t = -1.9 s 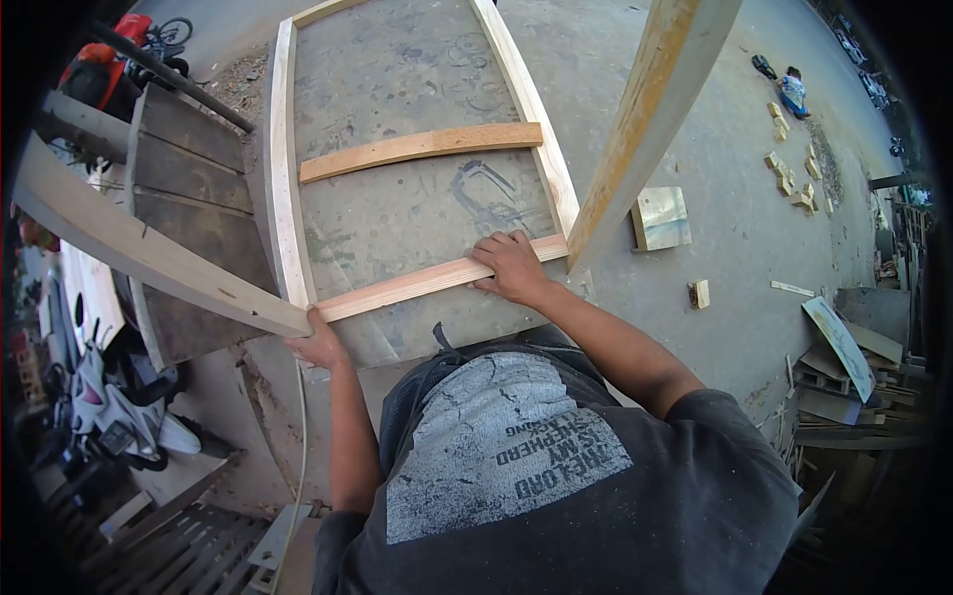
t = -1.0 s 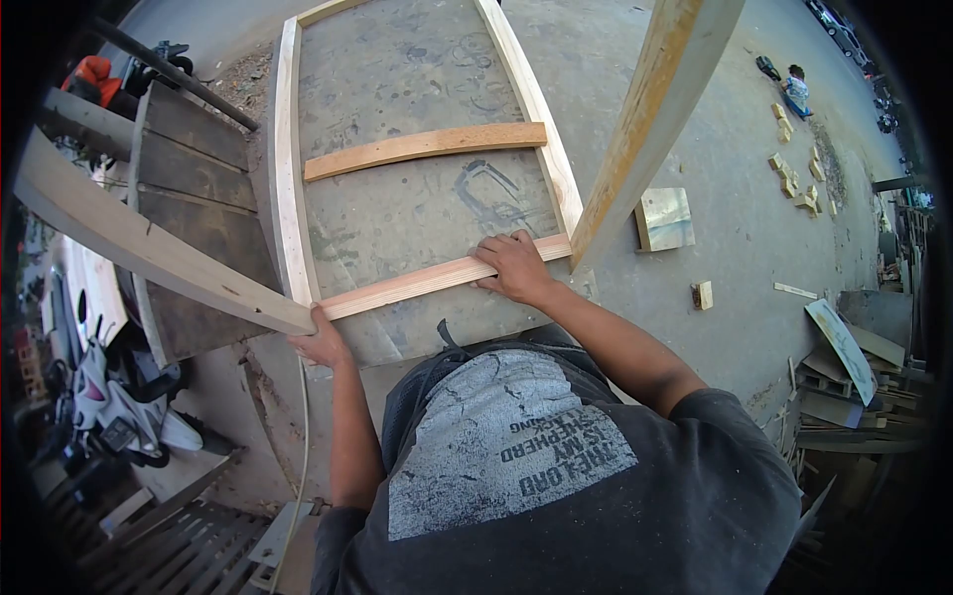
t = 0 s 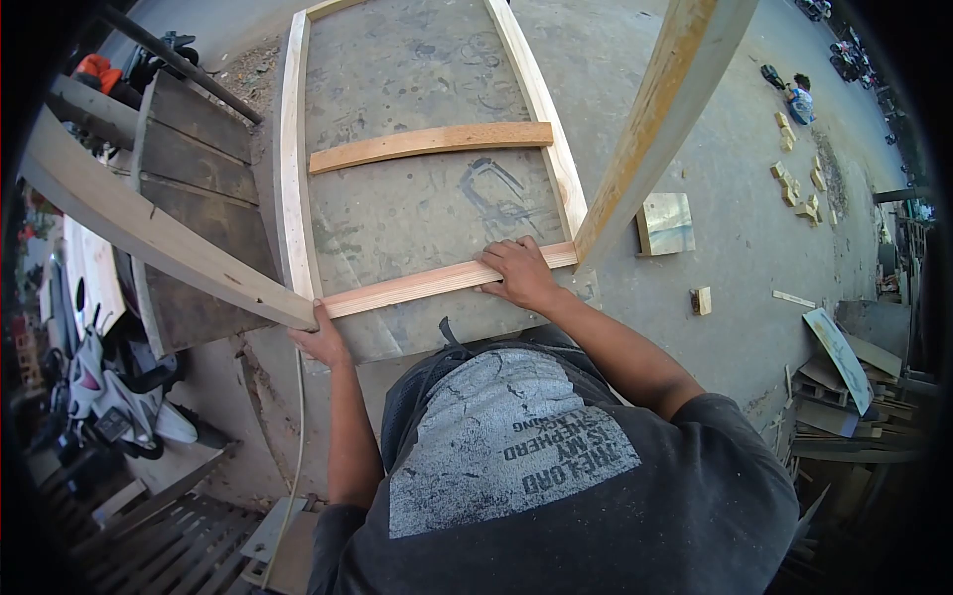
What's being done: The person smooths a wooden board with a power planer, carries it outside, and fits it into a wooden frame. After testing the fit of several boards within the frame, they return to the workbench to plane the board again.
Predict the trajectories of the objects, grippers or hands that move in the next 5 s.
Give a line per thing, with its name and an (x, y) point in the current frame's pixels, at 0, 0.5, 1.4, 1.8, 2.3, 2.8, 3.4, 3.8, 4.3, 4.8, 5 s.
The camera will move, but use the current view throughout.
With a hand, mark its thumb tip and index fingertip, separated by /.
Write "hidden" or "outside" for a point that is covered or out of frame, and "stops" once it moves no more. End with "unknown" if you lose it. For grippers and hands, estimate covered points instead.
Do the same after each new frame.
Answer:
left hand: (317, 301)/(297, 321) (318, 303)/(299, 320) (319, 308)/(299, 320) (322, 308)/(299, 319) (318, 315)/(298, 319) (322, 318)/(303, 319) (321, 319)/(302, 319) (320, 322)/(303, 319) (320, 321)/(307, 320) (325, 332)/(311, 320) (325, 331)/(308, 321)

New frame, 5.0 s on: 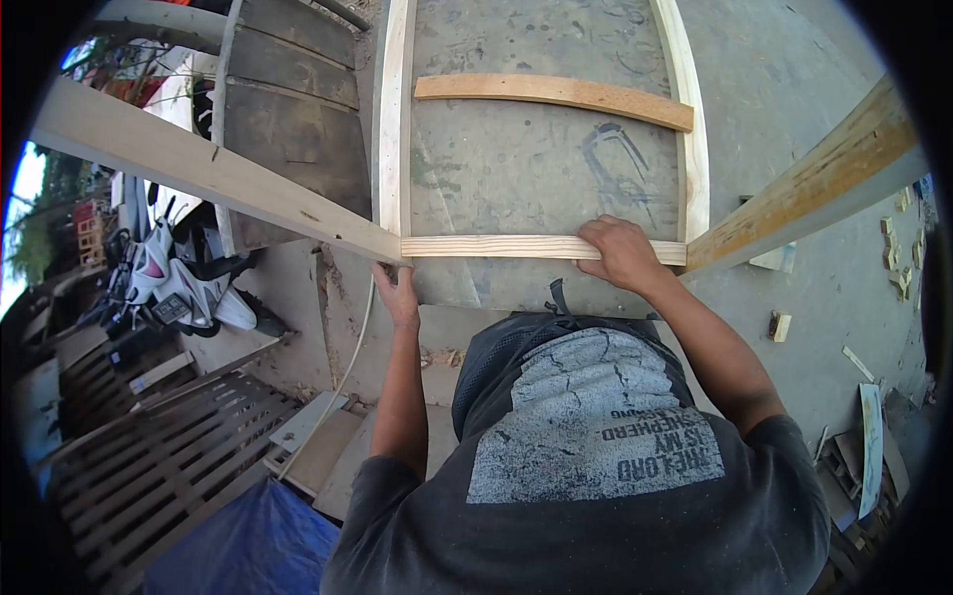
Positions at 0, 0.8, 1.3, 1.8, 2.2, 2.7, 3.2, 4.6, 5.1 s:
right hand: (583, 265)/(585, 240) (582, 265)/(579, 234) (582, 267)/(577, 232) (583, 264)/(579, 233) (582, 265)/(581, 240) (577, 266)/(580, 241) (577, 267)/(579, 242) (582, 276)/(580, 251) (583, 282)/(581, 260)

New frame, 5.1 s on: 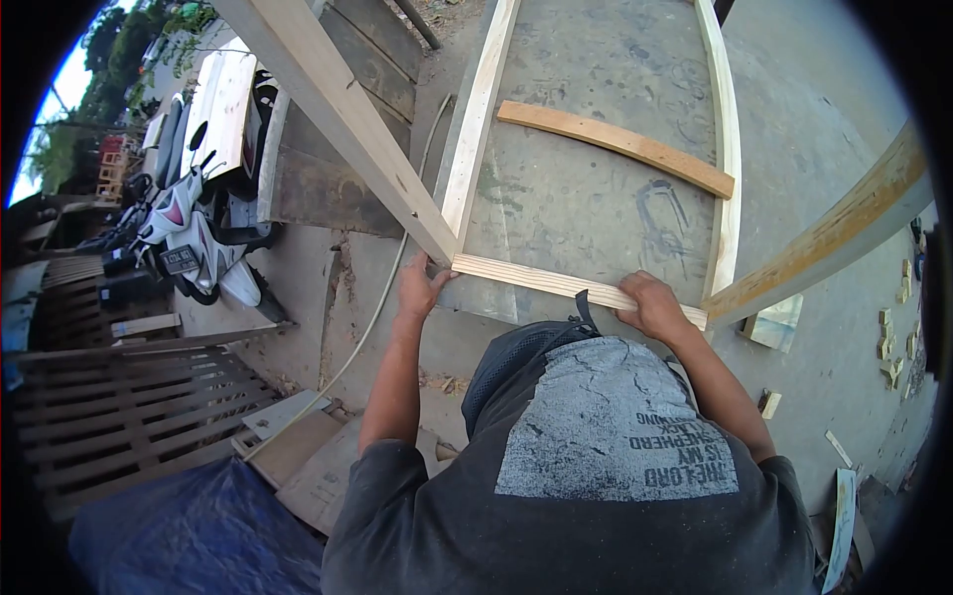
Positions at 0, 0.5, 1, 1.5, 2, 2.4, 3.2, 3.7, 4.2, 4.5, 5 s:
short pinkish-grained wooden board: (581, 289) (580, 287) (583, 279) (584, 272) (584, 273) (585, 267) (586, 258) (587, 259) (586, 266) (586, 268) (585, 278)
left hand: (454, 273)/(433, 251) (454, 273)/(435, 252) (460, 268)/(436, 247) (460, 263)/(435, 245) (463, 263)/(436, 250) (460, 260)/(436, 247) (460, 247)/(438, 241) (460, 247)/(442, 241) (457, 258)/(440, 244) stops
right hand: (622, 312)/(623, 292) (620, 315)/(622, 295) (620, 306)/(625, 285) (624, 299)/(626, 277) (624, 298)/(626, 276) (626, 290)/(628, 268) (628, 281)/(629, 259) (627, 284)/(628, 262) (627, 289)/(628, 266) (626, 290)/(628, 268) (625, 299)/(629, 279)

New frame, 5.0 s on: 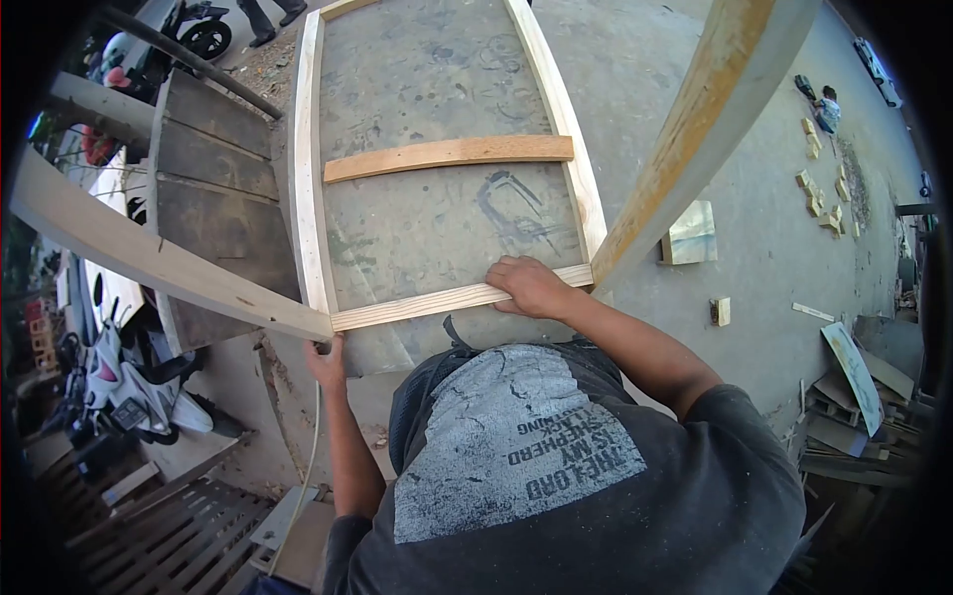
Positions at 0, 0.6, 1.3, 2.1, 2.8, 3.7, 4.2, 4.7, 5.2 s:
left hand: (339, 331)/(322, 323) (337, 332)/(320, 322) (338, 332)/(321, 324) (338, 326)/(321, 320) (278, 323)/(281, 306) (271, 275)/(300, 258) (282, 278)/(299, 258) stops
right hand: (499, 306)/(494, 286) (499, 308)/(494, 286) (498, 306)/(492, 285) (494, 307)/(490, 286) (748, 232)/(711, 223) (624, 195)/(593, 190) (628, 195)/(591, 195) stops

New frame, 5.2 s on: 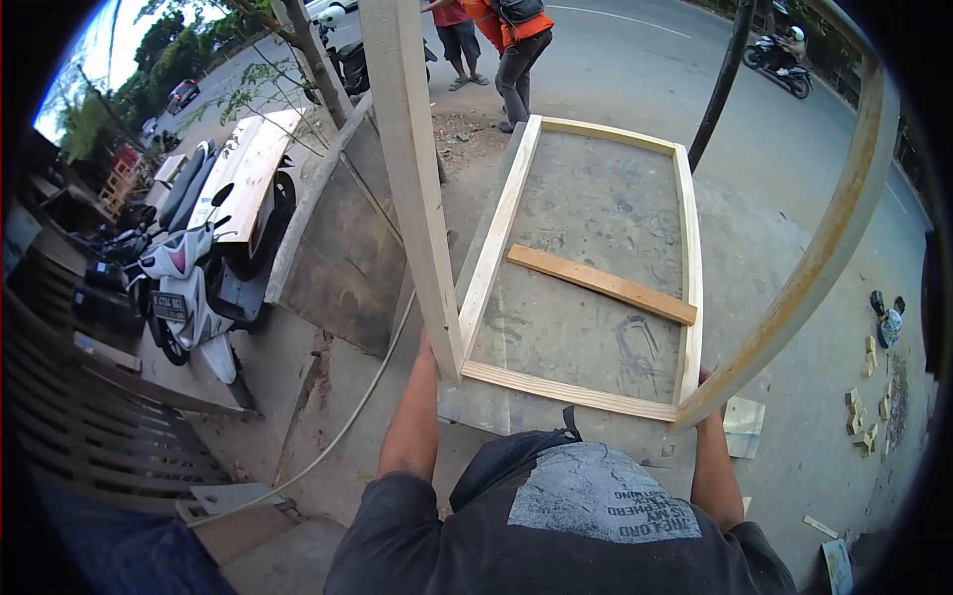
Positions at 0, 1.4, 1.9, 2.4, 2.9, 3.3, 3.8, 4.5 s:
left hand: (442, 308)/(456, 307) (421, 306)/(456, 311) (439, 320)/(451, 315) (419, 332)/(422, 328) (571, 361)/(567, 356) (672, 418)/(670, 415) (726, 341)/(718, 350) (706, 162)/(693, 158)
right hand: (716, 367)/(690, 362) (721, 374)/(701, 382) (715, 380)/(697, 381) (720, 418)/(696, 425) (744, 495)/(734, 506) (754, 513)/(746, 522) (787, 410)/(783, 417) (731, 182)/(727, 188)

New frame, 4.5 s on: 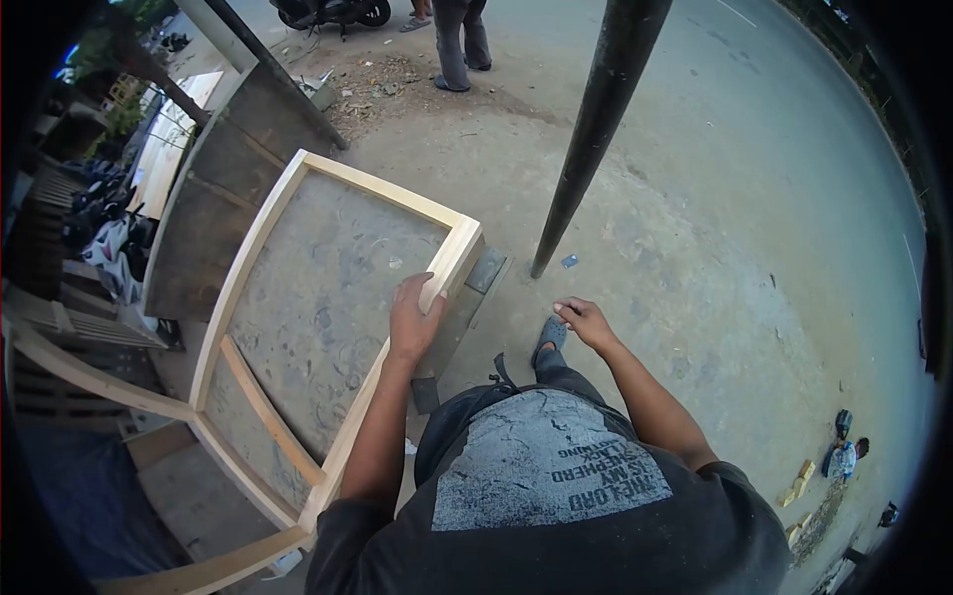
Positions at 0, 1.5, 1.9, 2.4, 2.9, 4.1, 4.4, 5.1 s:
short pale yellow wooden board: (381, 189) (376, 186) (371, 184) (388, 216) (391, 217) (376, 185) stops
left hand: (446, 295)/(433, 277) (435, 215)/(445, 207) (435, 219)/(444, 210) (335, 158)/(300, 162) (333, 157)/(299, 159) (429, 215)/(434, 210) stops
right hand: (556, 308)/(555, 309) (461, 217)/(462, 214) (461, 220)/(460, 214) (460, 218)/(456, 207) (460, 218)/(456, 208) (456, 213)/(463, 215) stops

